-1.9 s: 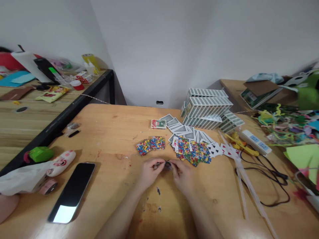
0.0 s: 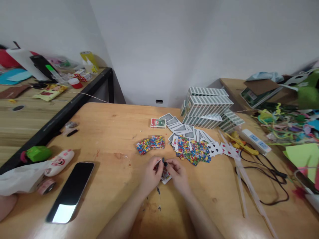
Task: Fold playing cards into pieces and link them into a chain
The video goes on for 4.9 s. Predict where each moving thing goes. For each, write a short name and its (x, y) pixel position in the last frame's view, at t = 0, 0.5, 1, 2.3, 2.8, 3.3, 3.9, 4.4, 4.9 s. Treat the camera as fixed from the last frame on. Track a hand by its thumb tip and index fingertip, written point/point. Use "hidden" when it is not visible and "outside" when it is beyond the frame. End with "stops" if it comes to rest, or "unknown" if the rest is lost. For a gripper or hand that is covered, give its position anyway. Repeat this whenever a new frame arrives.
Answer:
king of hearts playing card: (165, 173) (162, 171) (165, 161) (167, 169) (167, 167) (168, 166) (168, 165) (165, 163) (166, 163)
left hand: (162, 162)/(164, 163) (157, 159)/(158, 162) (155, 153)/(157, 152) (164, 165)/(166, 166) (163, 164)/(165, 163) (164, 169)/(169, 163) (164, 167)/(168, 161) (161, 160)/(163, 156) (162, 160)/(163, 156)
right hand: (166, 165)/(164, 165) (168, 169)/(159, 163) (172, 160)/(171, 159) (169, 166)/(165, 165) (171, 164)/(168, 162) (175, 163)/(171, 163) (175, 160)/(172, 160) stops

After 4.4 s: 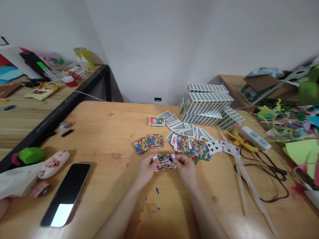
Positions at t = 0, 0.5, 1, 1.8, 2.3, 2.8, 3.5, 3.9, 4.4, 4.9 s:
king of hearts playing card: (164, 163) (165, 162) (168, 164) (164, 167) (165, 167) (165, 167) (165, 168) (165, 167) (168, 168) (168, 163)
left hand: (160, 160)/(162, 156) (160, 159)/(162, 155) (164, 164)/(165, 154) (158, 162)/(160, 152) (158, 162)/(161, 152) (159, 162)/(162, 153) (159, 161)/(163, 154) (162, 164)/(162, 151) (169, 179)/(167, 153) (167, 168)/(163, 148)
right hand: (172, 159)/(172, 159) (173, 158)/(172, 158) (173, 159)/(170, 154) (170, 161)/(168, 153) (171, 161)/(169, 154) (170, 161)/(169, 155) (170, 161)/(168, 156) (170, 162)/(168, 153) (173, 161)/(170, 155) (173, 159)/(172, 149)

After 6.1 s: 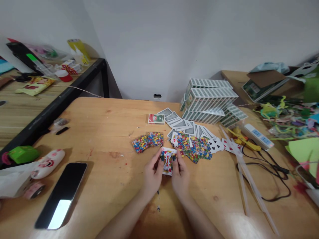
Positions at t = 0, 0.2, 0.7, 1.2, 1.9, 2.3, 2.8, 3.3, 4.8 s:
king of hearts playing card: (168, 162) (166, 162) (159, 165) (158, 165) (158, 165) (163, 163) (165, 164) (164, 163) (165, 166)
left hand: (162, 161)/(162, 149) (160, 158)/(159, 150) (153, 157)/(153, 153) (153, 157)/(152, 153) (152, 157)/(151, 153) (159, 156)/(160, 147) (159, 158)/(161, 150) (159, 156)/(161, 148) (159, 158)/(162, 155)
right hand: (175, 160)/(175, 150) (172, 161)/(172, 151) (165, 164)/(165, 153) (165, 163)/(165, 153) (163, 165)/(165, 152) (170, 161)/(170, 150) (170, 159)/(169, 153) (170, 158)/(170, 149) (171, 159)/(169, 156)

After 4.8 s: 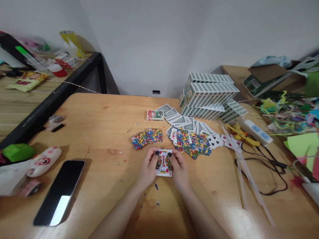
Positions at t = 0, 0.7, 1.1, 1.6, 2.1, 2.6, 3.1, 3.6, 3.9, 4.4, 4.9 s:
king of hearts playing card: (164, 163) (164, 167) (163, 173) (160, 168) (158, 162) (159, 163) (162, 165) (164, 168) (164, 169) (158, 158) (165, 159)
left hand: (158, 154)/(161, 152) (159, 157)/(162, 157) (157, 161)/(160, 161) (159, 156)/(163, 151) (160, 153)/(161, 152) (162, 156)/(163, 157) (162, 155)/(165, 157) (164, 157)/(166, 158) (164, 157)/(166, 157) (152, 152)/(157, 150) (160, 161)/(166, 160)
right hand: (170, 155)/(168, 152) (171, 159)/(169, 158) (173, 161)/(170, 161) (168, 158)/(167, 166) (162, 160)/(156, 156) (163, 160)/(156, 161) (164, 159)/(160, 166) (167, 163)/(164, 169) (167, 164)/(164, 170) (165, 159)/(162, 158) (169, 158)/(167, 155)

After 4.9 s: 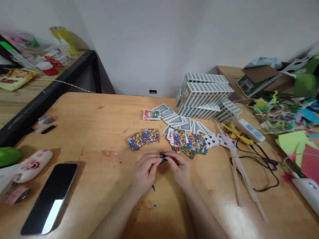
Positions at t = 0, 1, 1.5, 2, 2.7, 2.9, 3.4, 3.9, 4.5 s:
king of hearts playing card: (162, 160) (162, 158) (162, 157) (163, 158) (161, 151) (158, 153) (157, 163) stops
left hand: (157, 162)/(163, 161) (155, 158)/(159, 156) (155, 158)/(158, 155) (156, 161)/(163, 156) (156, 156)/(154, 149) (152, 153)/(150, 155) (155, 157)/(158, 153) (149, 157)/(153, 156) (148, 158)/(153, 154)
right hand: (166, 159)/(164, 156) (166, 156)/(162, 154) (168, 157)/(162, 153) (169, 158)/(163, 154) (171, 152)/(171, 155) (167, 155)/(168, 155) (162, 159)/(162, 161) (161, 158)/(160, 155) (160, 159)/(159, 157)

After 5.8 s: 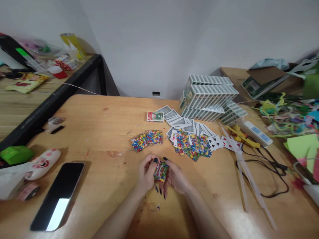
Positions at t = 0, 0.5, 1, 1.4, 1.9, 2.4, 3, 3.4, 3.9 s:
king of hearts playing card: (161, 171) (160, 166) (163, 169) (162, 167) (164, 169) (162, 169) (167, 163) (168, 161) (169, 160)
left hand: (157, 161)/(159, 166) (155, 153)/(159, 155) (161, 155)/(166, 156) (160, 158)/(167, 156) (163, 159)/(168, 159) (162, 158)/(167, 159) (164, 162)/(169, 158) (165, 165)/(170, 159) (162, 166)/(169, 158)
right hand: (164, 159)/(154, 168) (165, 160)/(159, 168) (166, 162)/(158, 162) (166, 163)/(163, 170) (166, 163)/(168, 175) (168, 169)/(161, 172) (172, 162)/(164, 158) (176, 164)/(166, 158) (177, 164)/(168, 158)

